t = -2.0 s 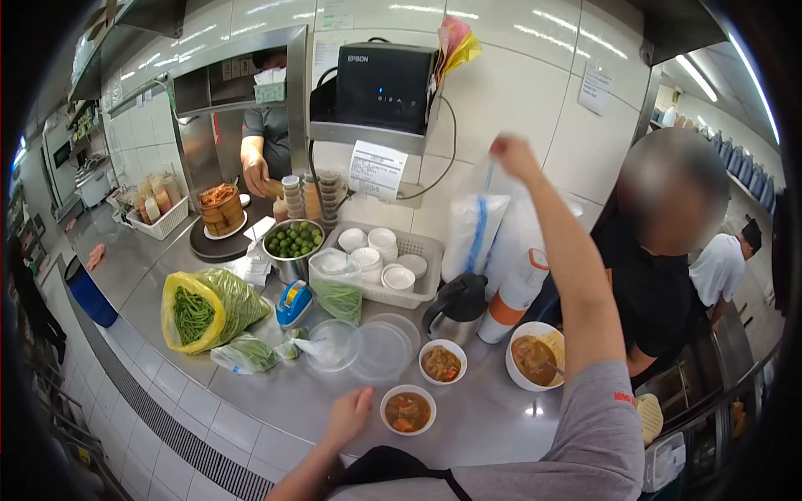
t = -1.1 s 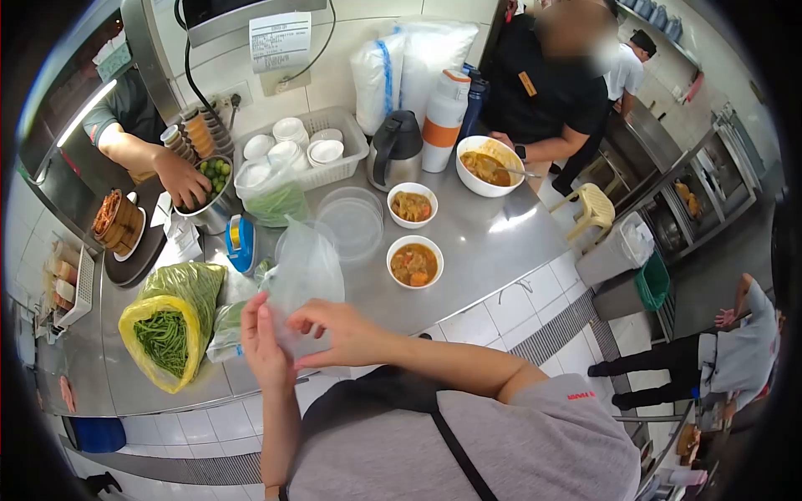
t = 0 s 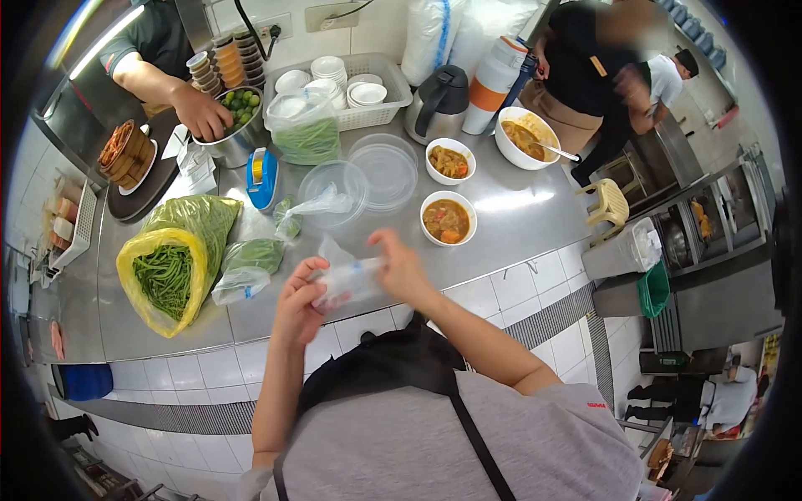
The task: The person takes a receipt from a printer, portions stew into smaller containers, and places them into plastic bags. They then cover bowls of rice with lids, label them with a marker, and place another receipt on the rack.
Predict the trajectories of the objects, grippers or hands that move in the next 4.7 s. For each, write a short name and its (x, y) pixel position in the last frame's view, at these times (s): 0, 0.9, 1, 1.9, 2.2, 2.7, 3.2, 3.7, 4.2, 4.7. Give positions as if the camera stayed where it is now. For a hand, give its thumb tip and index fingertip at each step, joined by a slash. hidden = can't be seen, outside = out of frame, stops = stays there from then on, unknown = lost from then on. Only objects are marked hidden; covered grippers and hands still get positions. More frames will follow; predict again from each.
small white cup of stew: (447, 219) (443, 216) (440, 217) (382, 260) (385, 249) (382, 245) (366, 235) stops
clear plastic bag with blue stripe: (347, 277) (364, 245) (367, 246) (367, 231) (370, 234) (372, 234) (370, 247) stops
clear plastic bag with blue stripe: hidden hidden hidden hidden hidden hidden hidden hidden outside (511, 17)
left hand: (324, 286)/(325, 262) (352, 269)/(353, 250) (351, 272)/(353, 254) (356, 254)/(357, 246) (365, 272)/(358, 260) (367, 272)/(363, 272) (386, 294)/(384, 277) (334, 314)/(328, 307) (344, 335)/(339, 327) (436, 229)/(409, 194)
right hand: (379, 263)/(371, 240) (436, 240)/(456, 183) (433, 243)/(455, 184) (383, 291)/(393, 214) (372, 273)/(402, 204) (389, 273)/(392, 210) (395, 300)/(385, 268) outside outside outside

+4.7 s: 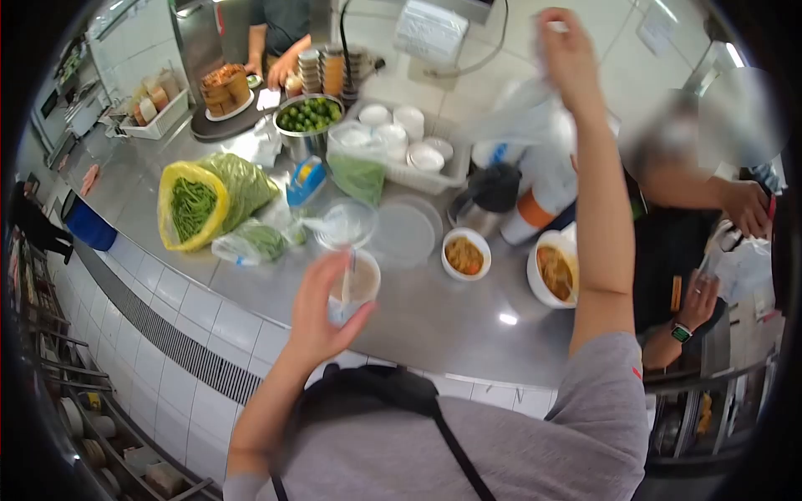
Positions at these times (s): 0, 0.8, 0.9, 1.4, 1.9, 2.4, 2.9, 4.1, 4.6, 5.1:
small white cup of stew: (356, 278) (356, 278) (356, 278) (356, 278) (356, 278) (356, 278) (356, 278) (356, 278) (356, 278) (341, 271)
small white cup of stew: (466, 254) (463, 253) (459, 251) (500, 321) (465, 349) (462, 343) (470, 321) (443, 319) (471, 326) (472, 316)
clear plastic bag with blue stripe: (352, 287) (352, 287) (352, 287) (352, 287) (352, 287) (352, 287) (352, 287) (352, 287) (352, 287) (338, 272)
clear plastic bag with blue stripe: (516, 120) (447, 316) (447, 316) (445, 292) (470, 294) (475, 301) (479, 303) (450, 317) (452, 330) (452, 318)
left hand: (368, 299)/(349, 255) (436, 330)/(425, 297) (448, 363)/(447, 340) (450, 326)/(447, 321) (458, 339)/(464, 333) (433, 337)/(433, 328) (443, 351)/(444, 345) (427, 329)/(422, 298) (417, 329)/(386, 292) (313, 291)/(308, 282)
right hand: (541, 25)/(537, 22) (457, 277)/(478, 231) (452, 280)/(472, 230) (496, 348)/(524, 295) (459, 367)/(498, 311) (455, 369)/(487, 315) (449, 341)/(502, 306) (465, 300)/(462, 301) (501, 318)/(476, 314) (503, 309)/(479, 306)

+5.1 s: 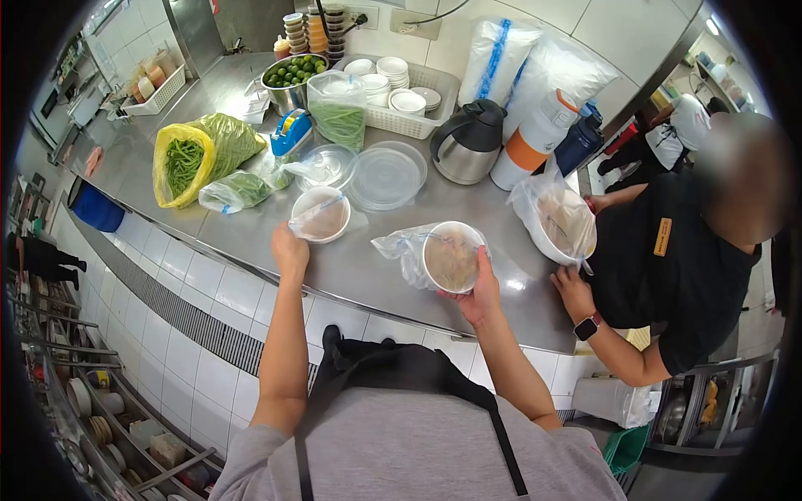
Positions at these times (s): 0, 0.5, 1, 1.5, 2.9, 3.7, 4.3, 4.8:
small white cup of stew: (321, 214) (295, 250) (160, 361) (106, 370) (101, 251) hidden hidden hidden
small white cup of stew: (454, 257) (421, 260) (198, 299) (121, 283) hidden hidden hidden hidden
clear plastic bag with blue stripe: (318, 215) (293, 250) (159, 361) (109, 372) (102, 251) hidden hidden hidden
clear plastic bag with blue stripe: (426, 254) (394, 263) (189, 314) (119, 290) hidden hidden hidden hidden
left hand: (292, 234)/(288, 225) (262, 250)/(263, 246) (140, 368)/(141, 368) (100, 381)/(100, 380) (96, 250)/(97, 250) (135, 189)/(136, 183) (96, 308)/(97, 310) (76, 235)/(79, 235)
right hand: (485, 248)/(459, 245) (448, 246)/(425, 244) (199, 279)/(194, 290) (120, 274)/(123, 281) (139, 180)/(145, 178) (140, 191)/(142, 184) (73, 162)/(73, 157) (79, 158)/(82, 158)

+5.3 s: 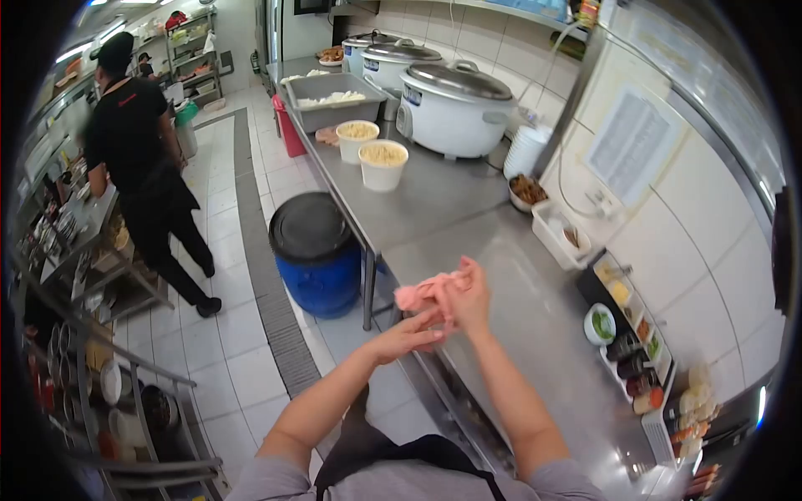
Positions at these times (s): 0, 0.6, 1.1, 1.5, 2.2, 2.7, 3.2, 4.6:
pink cloth: (430, 294) (388, 209) (470, 333) outside outside outside outside outside
white tub of fried rice: (382, 164) (384, 156) (512, 283) (606, 498) outside hidden outside hidden
white tub of fried rice: (357, 140) (357, 136) (395, 195) (533, 383) (643, 496) (655, 488) stops
left hand: (432, 320)/(442, 308) (341, 142)/(340, 145) (374, 203)/(376, 198) (516, 373)/(519, 371) (641, 499)/(638, 496) outside (672, 500)/outside outside
right hand: (457, 278)/(461, 269) (398, 162)/(396, 167) (523, 309)/(518, 313) outside unknown

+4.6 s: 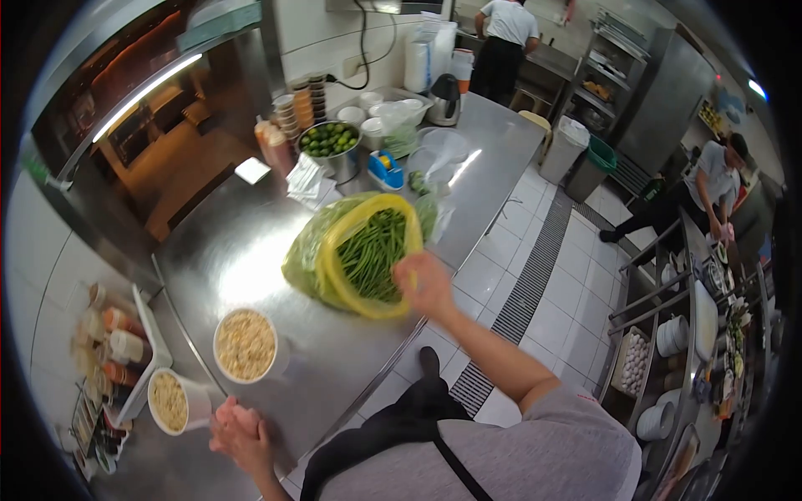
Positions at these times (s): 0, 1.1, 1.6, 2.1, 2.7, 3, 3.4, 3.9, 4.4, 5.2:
clear round plastic lid: hidden (273, 336) (241, 341) stops
square white dish of greens: hidden hidden hidden (519, 130) (519, 130) (516, 129) (507, 118) (351, 314) outside (145, 477)
left hand: (259, 424)/(227, 410) (207, 377)/(206, 369) (205, 346)/(208, 342) (210, 322)/(226, 325) (221, 390)/(210, 388) (261, 390)/(253, 387) (291, 404)/(283, 405) (295, 446)/(291, 435) outside (208, 499)/(200, 493)
right hand: (401, 278)/(401, 272) (265, 290)/(256, 286) (237, 306)/(235, 302) (231, 313)/(239, 314) (491, 145)/(487, 147) (523, 140)/(519, 145) (524, 134)/(519, 133) (385, 267)/(362, 276) outside (214, 468)/(206, 463)

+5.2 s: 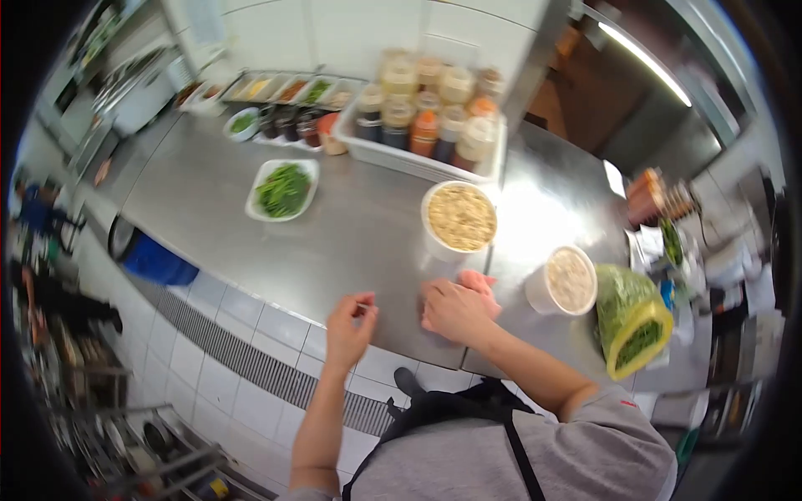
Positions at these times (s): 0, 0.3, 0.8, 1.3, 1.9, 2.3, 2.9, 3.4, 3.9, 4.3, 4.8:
pink cloth: (474, 293) (483, 296) (476, 310) (467, 311) (467, 311) (467, 311) (467, 311) (480, 309) (496, 317) stops
clear round plastic lid: (684, 321) (684, 321) (684, 321) (711, 334) (546, 251) (459, 213) (453, 217) (466, 215) stops
yellow bag of green beans: (632, 322) (632, 322) (632, 322) (632, 322) (632, 322) (632, 322) (632, 322) (632, 322) (632, 322) (610, 322) (591, 314)
left hand: (374, 308)/(371, 294) (500, 326)/(497, 300) (517, 317)/(504, 301) (569, 358)/(571, 350) (442, 257)/(430, 246) (435, 187)/(428, 190) (446, 176)/(450, 190) (492, 306)/(506, 298) (547, 275)/(546, 245) (596, 322)/(589, 305) (621, 292)/(612, 286)
right hand: (427, 302)/(424, 289) (495, 329)/(489, 319) (702, 320)/(706, 320) (715, 338)/(713, 337) (590, 222)/(585, 211) (491, 195)/(489, 187) (474, 183)/(464, 194) (605, 271)/(610, 260) (605, 292)/(599, 290) (683, 318)/(682, 314) (660, 301)/(652, 298)

